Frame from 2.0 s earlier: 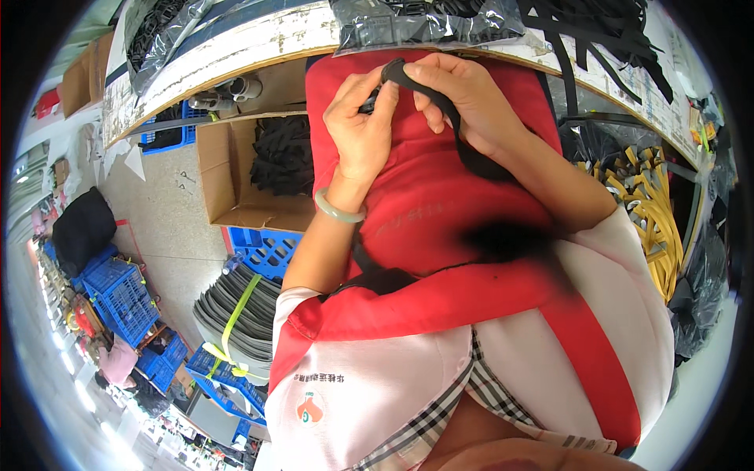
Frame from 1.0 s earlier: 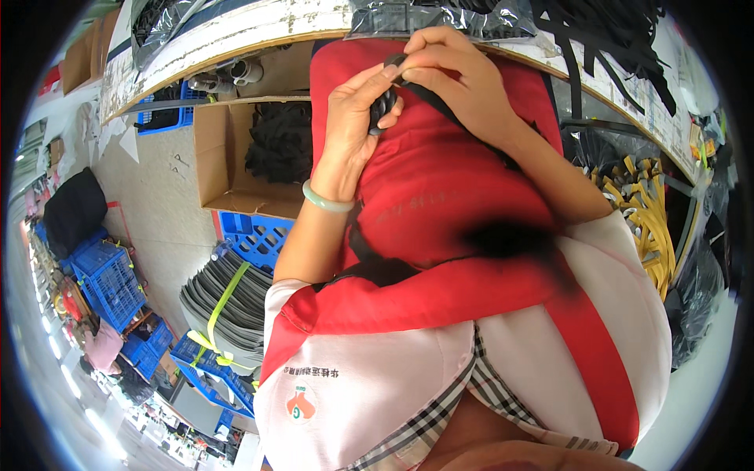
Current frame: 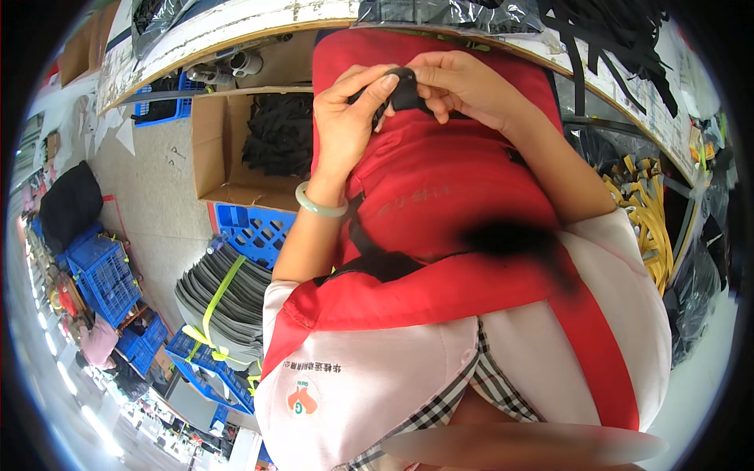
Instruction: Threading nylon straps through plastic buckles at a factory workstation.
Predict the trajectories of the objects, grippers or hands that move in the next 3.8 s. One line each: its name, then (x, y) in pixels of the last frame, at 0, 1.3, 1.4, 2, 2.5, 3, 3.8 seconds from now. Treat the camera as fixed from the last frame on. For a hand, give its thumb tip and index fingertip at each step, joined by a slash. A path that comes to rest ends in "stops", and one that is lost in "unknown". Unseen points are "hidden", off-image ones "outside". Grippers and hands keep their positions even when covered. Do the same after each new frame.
black nylon strap: hidden hidden hidden (538, 47) (512, 82) (486, 112) (470, 117)
black plastic buckle: hidden (407, 110) (419, 122) (414, 89) (449, 76) (436, 68) (431, 78)
handful of black plastic buckles: (378, 112) (383, 144) (391, 151) (391, 123) (424, 110) (405, 98) (403, 115)
left hand: (392, 81)/(395, 72) (401, 107)/(416, 124) (414, 113)/(423, 131) (402, 87)/(418, 96) (442, 83)/(449, 83) (438, 84)/(438, 69) (420, 76)/(431, 78)
right hand: (411, 66)/(409, 82) (421, 102)/(410, 100) (432, 112)/(419, 107) (538, 62)/(546, 40) (537, 80)/(528, 65) (459, 65)/(454, 84) (447, 78)/(439, 71)

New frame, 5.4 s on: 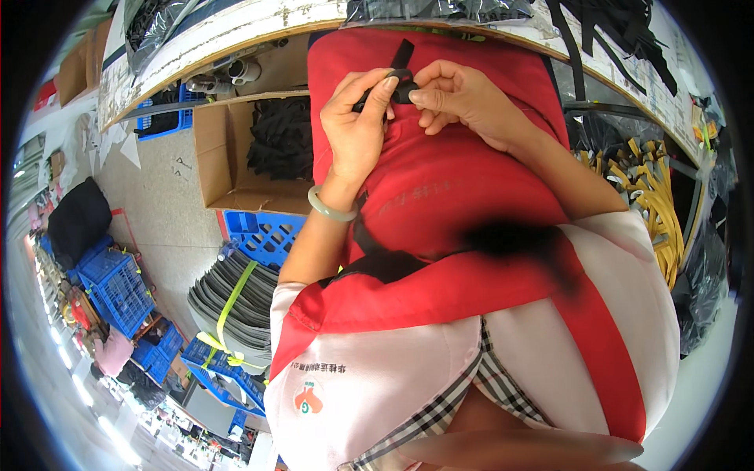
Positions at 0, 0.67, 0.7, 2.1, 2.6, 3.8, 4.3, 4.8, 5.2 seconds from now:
black nylon strap: hidden hidden hidden hidden (569, 47) (558, 4) (555, 17) outside (481, 110)
black plastic buckle: hidden hidden hidden (417, 102) (409, 84) (408, 75) (408, 75) (422, 81) (429, 67)
handful of black plastic buckles: (360, 104) (362, 103) (361, 104) (394, 129) (394, 119) (398, 113) (397, 112) (404, 117) (390, 92)
left hand: (394, 83)/(394, 75) (395, 86)/(400, 79) (393, 88)/(398, 81) (410, 96)/(418, 111) (409, 81)/(418, 79) (396, 72)/(410, 79) (397, 73)/(411, 80) (412, 80)/(422, 92) (422, 77)/(428, 75)
right hand: (416, 97)/(414, 90) (416, 74)/(416, 90) (414, 77)/(414, 92) (437, 96)/(423, 85) (578, 85)/(575, 89) outside (551, 21)/(555, 6) outside (461, 78)/(460, 92)

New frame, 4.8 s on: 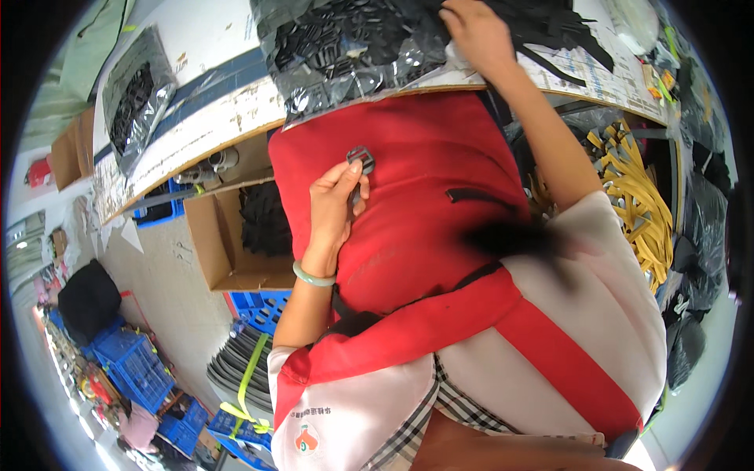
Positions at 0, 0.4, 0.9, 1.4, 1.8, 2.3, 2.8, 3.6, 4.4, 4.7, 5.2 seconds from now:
black nylon strap: (448, 14) (406, 180) (400, 174) (402, 170) (407, 176) (402, 173) (355, 156) (300, 211) hidden hidden hidden
black plastic buckle: (360, 160) (360, 149) (342, 148) (342, 149) (346, 152) (349, 154) (337, 155) (278, 259) hidden hidden hidden
black plastic buckle: hidden hidden hidden hidden hidden hidden hidden hidden (339, 182) (360, 185) (359, 175)
handful of black plastic buckles: (352, 198) (333, 182) (326, 183) (328, 184) (334, 187) (334, 189) (336, 188) hidden (324, 229) (344, 222) (348, 207)
left hand: (352, 163)/(363, 171) (356, 161)/(361, 157) (347, 161)/(340, 149) (347, 163)/(340, 152) (351, 164)/(345, 155) (354, 167)/(351, 163) (335, 155)/(341, 150) (258, 262)/(257, 250) (332, 201)/(340, 187) (344, 188)/(366, 189) (349, 171)/(360, 184)
right hand: (444, 13)/(448, 9) (381, 158)/(386, 169) (364, 150)/(368, 164) (364, 143)/(360, 153) (361, 148)/(357, 159) (354, 141)/(348, 151) (357, 150)/(348, 143) (327, 158)/(332, 167) (347, 178)/(346, 183) (372, 183)/(353, 178) outside

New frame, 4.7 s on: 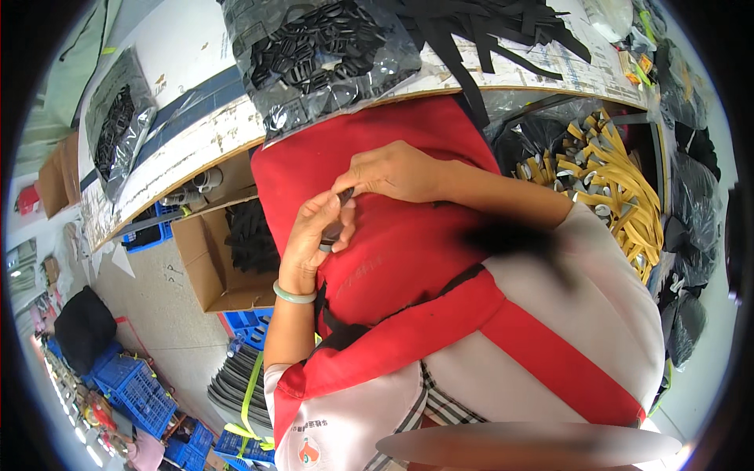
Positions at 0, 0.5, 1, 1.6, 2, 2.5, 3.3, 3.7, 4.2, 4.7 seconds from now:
black nylon strap: hidden (460, 76) (407, 21) (411, 191) (349, 187) (355, 177) (349, 187) (332, 186) (335, 203) hidden
black plastic buckle: (345, 195) (343, 185) (330, 175) (288, 172) (293, 172) (306, 165) (311, 180) (313, 174) (300, 234) hidden
handful of black plastic buckles: (331, 233) (334, 218) (326, 217) (316, 212) (309, 208) (300, 204) (312, 217) hidden hidden hidden
left hand: (329, 199)/(351, 199) (333, 182)/(345, 194) (325, 178)/(338, 181) (291, 181)/(298, 175) (296, 178)/(304, 173) (314, 177)/(307, 168) (304, 180)/(314, 171) (309, 181)/(312, 173) (285, 237)/(290, 229) (249, 246)/(241, 231)
right hand: (356, 193)/(338, 189) (391, 3)/(395, 0) (363, 15)/(357, 8) (355, 175)/(364, 179) (327, 181)/(335, 188) (317, 154)/(320, 166) (320, 181)/(318, 173) (330, 182)/(351, 182) (323, 146)/(326, 156) outside

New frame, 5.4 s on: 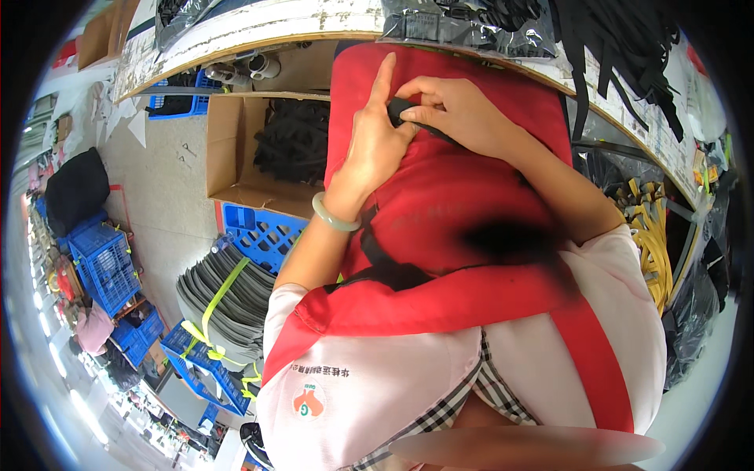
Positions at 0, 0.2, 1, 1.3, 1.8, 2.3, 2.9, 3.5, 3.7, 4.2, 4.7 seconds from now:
black nylon strap: (436, 132) (435, 126) (448, 126) (453, 121) (416, 101) (419, 103) (421, 101) (284, 131) hidden hidden hidden
black nylon strap: hidden hidden hidden hidden hidden hidden hidden (578, 101) (571, 93) (568, 76) (451, 100)
black plastic buckle: hidden (393, 110) (405, 92) (413, 99) (408, 102) (407, 99) (418, 99) hidden hidden hidden hidden
black plastic buckle: hidden hidden hidden hidden hidden hidden hidden (222, 204) (298, 144) (390, 111) (428, 111)
left hand: (408, 122)/(393, 69) (415, 119)/(405, 91) (410, 106)/(412, 107) (408, 110)/(414, 103) (399, 106)/(413, 106) (402, 100)/(408, 96) (413, 107)/(415, 94) (211, 181)/(215, 175) (296, 157)/(293, 130) (397, 115)/(406, 108) (438, 116)/(440, 107)
right hand: (412, 113)/(411, 106) (412, 109)/(414, 107) (427, 86)/(421, 99) (429, 88)/(419, 95) (424, 103)/(418, 98) (434, 105)/(430, 100) (432, 94)/(429, 95) (554, 4)/(560, 3) (550, 7)/(559, 2) (546, 20)/(544, 17) (456, 92)/(449, 87)

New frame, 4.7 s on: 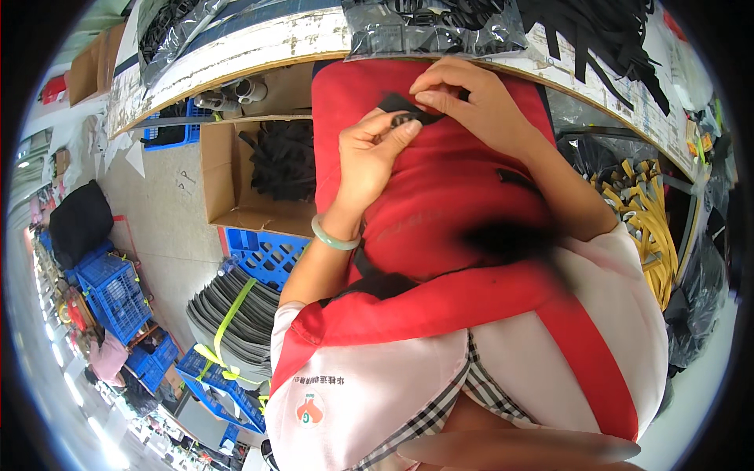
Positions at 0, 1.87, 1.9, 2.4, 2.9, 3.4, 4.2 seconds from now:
black nylon strap: (424, 108) (425, 162) (424, 161) (427, 145) (432, 148) (434, 144) (420, 117)
black plastic buckle: (403, 121) (401, 135) (399, 135) (366, 117) (385, 117) (387, 110) (386, 129)
left hand: (413, 126)/(415, 117) (407, 139)/(408, 131) (405, 140)/(406, 132) (376, 122)/(377, 117) (391, 127)/(390, 117) (392, 121)/(390, 110) (372, 135)/(393, 127)
right hand: (427, 100)/(420, 95) (417, 144)/(417, 146) (417, 146)/(418, 150) (410, 126)/(415, 140) (408, 123)/(410, 142) (407, 108)/(399, 126) (401, 119)/(400, 113)

